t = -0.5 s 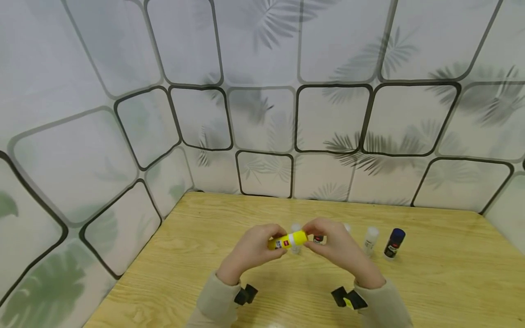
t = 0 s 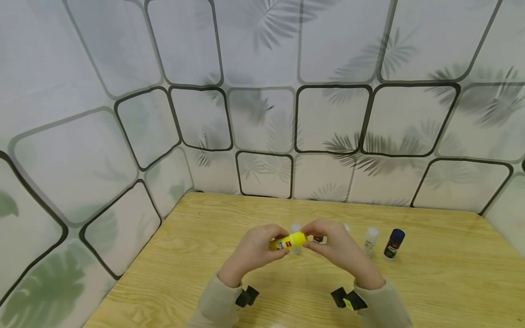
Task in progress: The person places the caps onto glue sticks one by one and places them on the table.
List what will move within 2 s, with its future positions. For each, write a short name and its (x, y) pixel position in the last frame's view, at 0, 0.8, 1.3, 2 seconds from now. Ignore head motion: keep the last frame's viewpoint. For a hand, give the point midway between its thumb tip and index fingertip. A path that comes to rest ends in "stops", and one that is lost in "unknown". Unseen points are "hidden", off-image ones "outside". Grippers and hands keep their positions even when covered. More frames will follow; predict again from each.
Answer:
yellow glue stick: (288, 241) (289, 236) (269, 221) (270, 233)
left hand: (289, 244) (291, 239) (273, 221) (272, 230)
right hand: (300, 239) (301, 232) (313, 234) (353, 259)

